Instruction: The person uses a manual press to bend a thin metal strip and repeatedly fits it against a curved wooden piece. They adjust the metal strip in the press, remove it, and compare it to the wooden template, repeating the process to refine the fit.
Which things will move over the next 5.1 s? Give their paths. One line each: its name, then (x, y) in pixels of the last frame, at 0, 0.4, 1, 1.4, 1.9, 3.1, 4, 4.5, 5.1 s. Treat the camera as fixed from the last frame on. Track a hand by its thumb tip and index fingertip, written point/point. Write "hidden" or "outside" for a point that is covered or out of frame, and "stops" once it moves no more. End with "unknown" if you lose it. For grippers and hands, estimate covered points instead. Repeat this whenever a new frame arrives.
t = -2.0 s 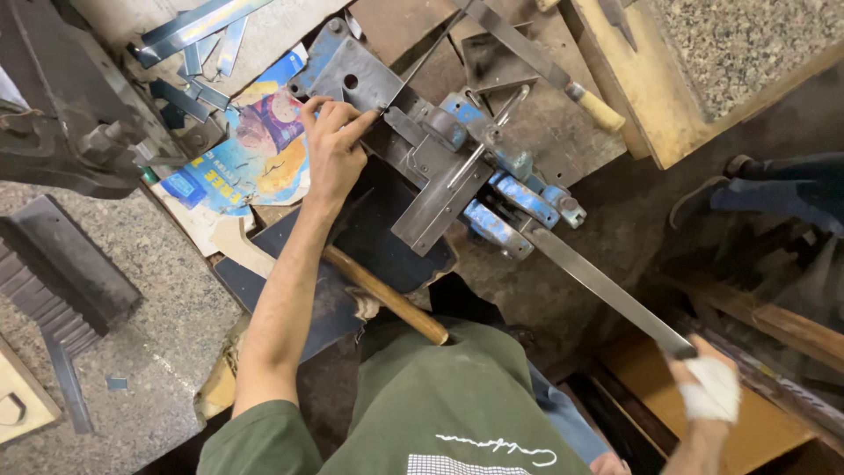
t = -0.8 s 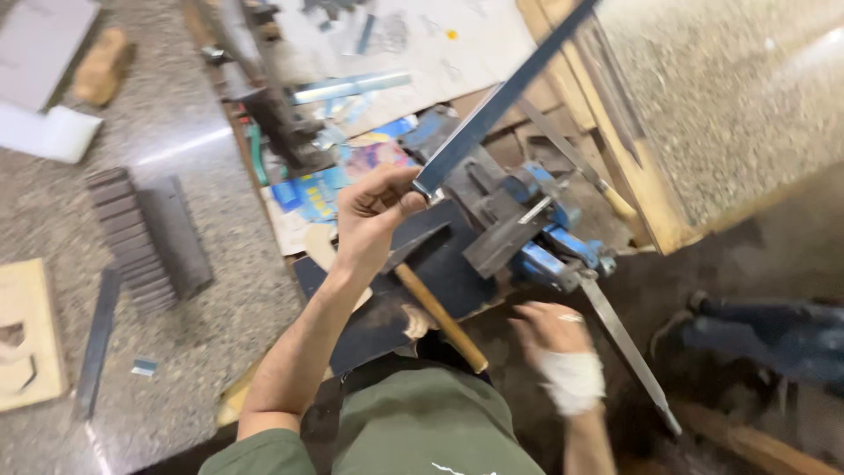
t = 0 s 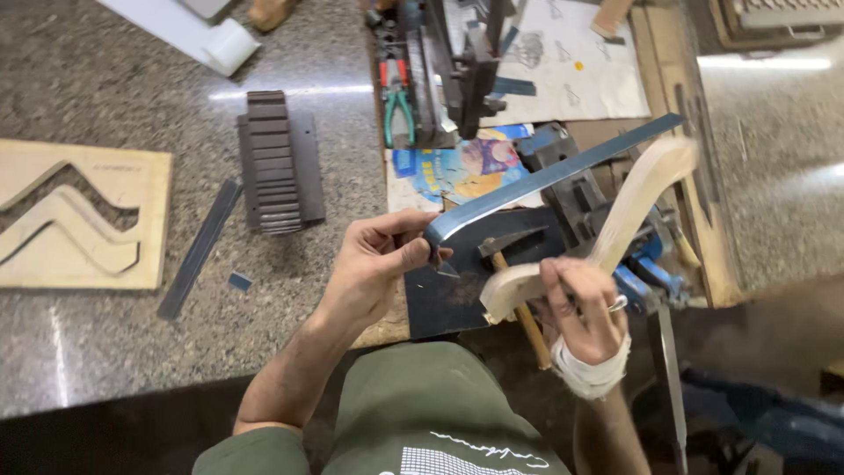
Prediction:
thin blue steel strip: (554, 174) (641, 227) (682, 251) (691, 271) (721, 280) (745, 297) (697, 298) (705, 310) (615, 327)
curved plywood template: (612, 245) (676, 244) (732, 254) (750, 269) (773, 283) (797, 303) (782, 318) (767, 326) (662, 297)
left hand: (422, 246)/(438, 218) (496, 277)/(514, 250) (541, 309)/(566, 267) (560, 317)/(588, 275) (574, 315)/(609, 269) (607, 320)/(639, 277) (585, 301)/(612, 266) (618, 307)/(631, 273) (608, 315)/(637, 293)
right hand: (529, 287)/(542, 260) (566, 275)/(589, 251) (617, 300)/(632, 276) (623, 313)/(651, 286) (650, 315)/(670, 299) (669, 334)/(715, 312) (674, 349)/(727, 315) (671, 343)/(732, 323) (633, 339)/(690, 319)

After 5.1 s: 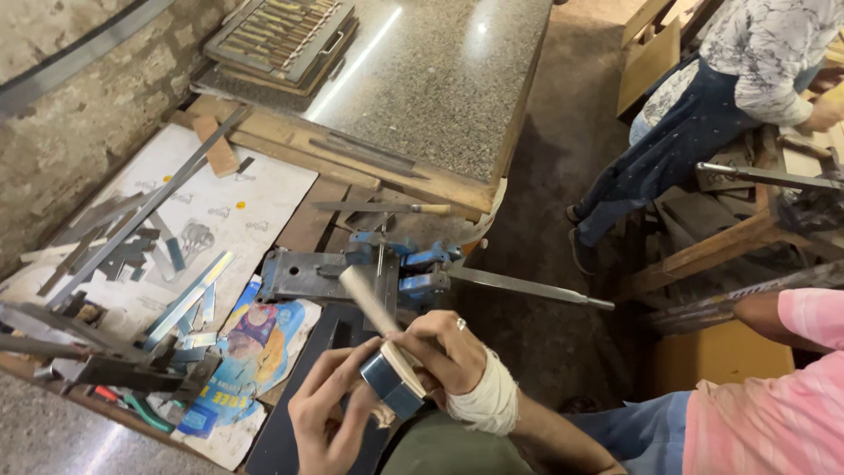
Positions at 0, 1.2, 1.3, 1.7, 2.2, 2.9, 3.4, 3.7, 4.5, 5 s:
thin blue steel strip: (384, 380) (399, 360) (401, 359) (403, 361) (356, 341) (344, 344) (369, 335) (360, 327) (391, 339) (417, 330)
curved plywood template: (382, 323) (421, 331) (420, 331) (411, 339) (412, 329) (469, 352) (462, 373) (459, 372) (457, 372) (461, 367)
left hand: (368, 384)/(368, 343) (382, 349)/(370, 301) (386, 350)/(372, 302) (384, 348)/(372, 302) (354, 353)/(343, 308) (322, 331)/(326, 309) (348, 319)/(347, 286) (341, 318)/(336, 285) (374, 325)/(366, 283) (399, 312)/(394, 271)
right hand: (404, 366)/(392, 330) (413, 338)/(415, 294) (410, 336)/(414, 297) (412, 333)/(413, 297) (427, 333)/(436, 302) (480, 301)/(482, 272) (453, 323)/(445, 290) (424, 360)/(443, 298) (430, 341)/(451, 291) (445, 340)/(471, 290)

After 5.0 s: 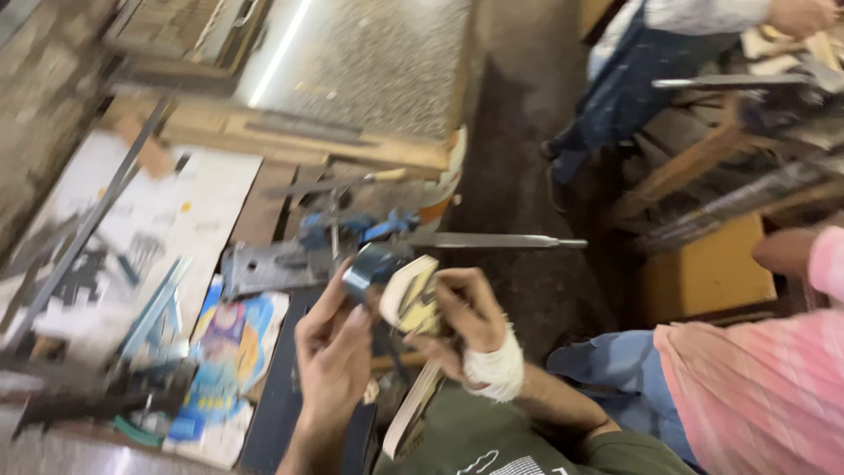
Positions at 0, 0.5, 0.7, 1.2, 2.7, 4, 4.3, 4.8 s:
thin blue steel strip: (382, 330) (391, 291) (389, 295) (398, 305) (370, 293) (353, 305) (342, 321) (201, 385)
curved plywood template: (429, 367) (428, 368) (419, 377) (409, 389) (399, 387) (383, 407) (374, 425) (374, 407)
left hand: (359, 315)/(353, 268) (393, 323)/(388, 267) (392, 330)/(382, 275) (399, 340)/(388, 290) (357, 318)/(361, 283) (342, 327)/(344, 299) (320, 347)/(326, 320) (193, 402)/(186, 368)
right hand: (410, 339)/(432, 283) (418, 339)/(439, 280) (412, 349)/(432, 287) (407, 355)/(436, 299) (389, 353)/(428, 285) (372, 364)/(406, 294) (361, 385)/(388, 314) (341, 376)/(344, 320)

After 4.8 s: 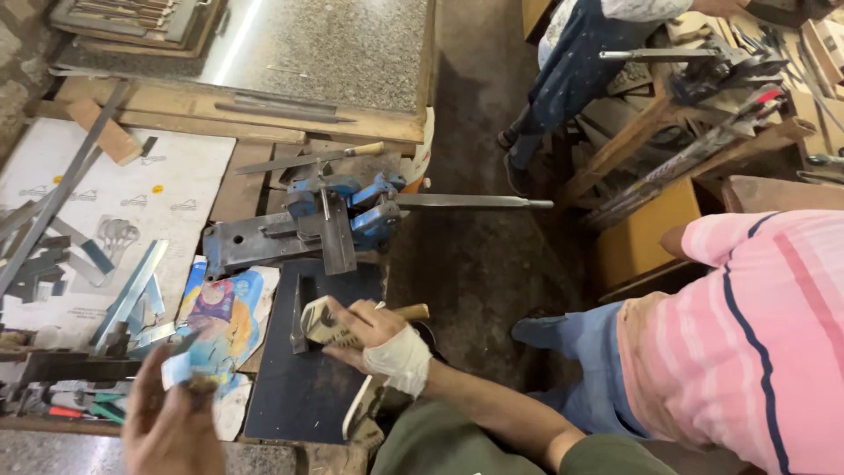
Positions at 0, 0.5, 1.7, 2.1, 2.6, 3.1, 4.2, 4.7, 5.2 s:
thin blue steel strip: (182, 372) (155, 429) (432, 208) (421, 206) (420, 206) (421, 204) (385, 313) (268, 464) outside
curved plywood template: (367, 383) (289, 379) (289, 379) (289, 379) (289, 379) (289, 379) (289, 379) (289, 379) (293, 386)
wooden-handled hammer: (402, 314) (356, 293) (541, 283) (514, 260) (484, 228) (477, 222) (473, 264) (369, 318) (420, 269)
left hand: (174, 390)/(164, 355) (92, 463)/(110, 447) (447, 255)/(440, 246) (442, 232)/(434, 232) (445, 229)/(436, 230) (446, 228)/(439, 228) (367, 318)/(371, 312) outside outside
right hand: (330, 355)/(331, 297) (334, 317)/(335, 289) (531, 282)/(527, 286) (511, 262)/(501, 269) (482, 246)/(484, 229) (476, 243)/(477, 225) (470, 300)/(456, 263) (384, 340)/(354, 318) (301, 386)/(282, 353)

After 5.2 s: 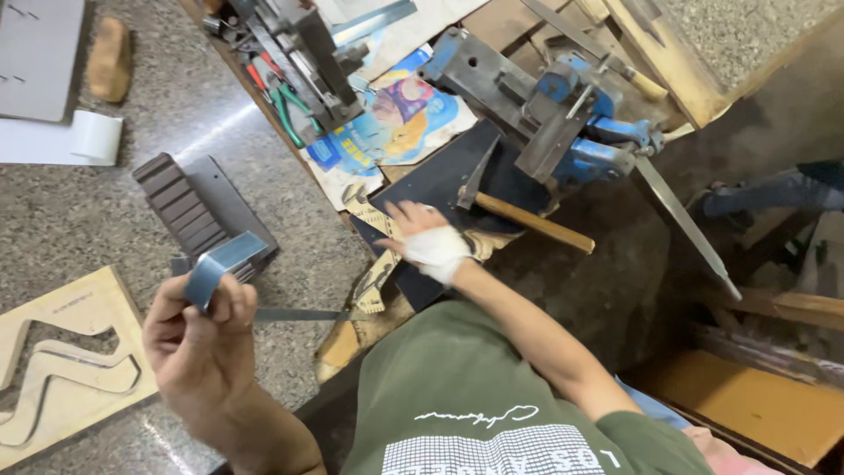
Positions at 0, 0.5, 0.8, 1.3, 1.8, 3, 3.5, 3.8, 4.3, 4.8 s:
thin blue steel strip: (261, 314) (335, 213) (436, 231) (502, 257) (506, 242) (513, 303) (507, 244) (514, 257) (547, 264) (578, 233)
curved plywood template: (392, 244) (483, 295) (500, 332) (548, 347) (553, 366) (535, 380) (527, 371) (552, 398) (591, 370) (644, 357)
left hand: (189, 316)/(202, 293) (309, 244)/(315, 217) (411, 263)/(426, 223) (489, 290)/(495, 255) (494, 283)/(503, 245) (500, 262)/(508, 210) (499, 278)/(515, 229) (497, 292)/(517, 259) (523, 287)/(555, 252) (550, 256)/(572, 219)
right hand: (386, 245)/(392, 208) (470, 260)/(482, 213) (474, 291)/(505, 244) (515, 305)/(570, 263) (522, 300)/(567, 254) (519, 290)/(561, 234) (516, 297)/(565, 249) (519, 325)/(662, 270) (549, 317)/(640, 226) (562, 290)/(689, 195)

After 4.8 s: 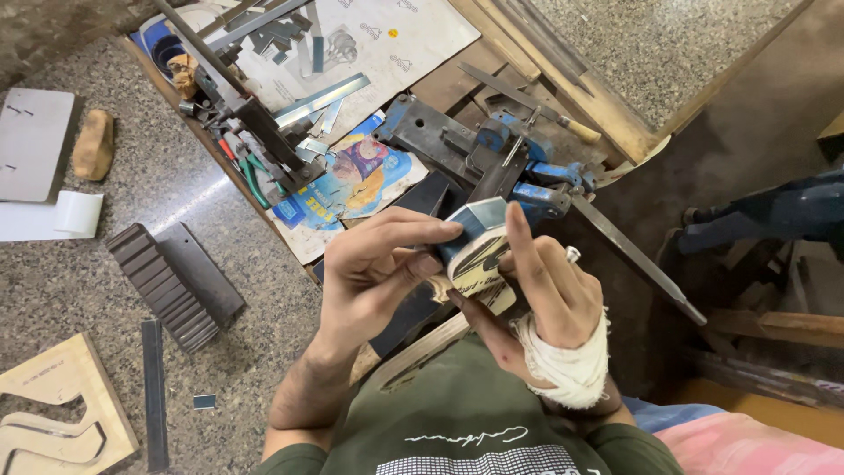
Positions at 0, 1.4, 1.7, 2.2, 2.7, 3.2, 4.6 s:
thin blue steel strip: (455, 240) (464, 259) (433, 300) (390, 310) (390, 314) (396, 312) (351, 256)
curved plywood template: (464, 319) (483, 361) (463, 361) (434, 348) (433, 340) (428, 339) (427, 280)
left hand: (437, 262)/(446, 228) (448, 289)/(461, 248) (412, 281)/(432, 236) (388, 273)/(382, 212) (390, 277)/(375, 185) (391, 286)/(384, 182) (352, 237)/(302, 137)
right hand: (457, 293)/(518, 198) (475, 318)/(507, 298) (459, 310)/(491, 276) (432, 297)/(461, 247) (427, 278)/(455, 229) (421, 281)/(448, 237) (439, 212)/(444, 192)

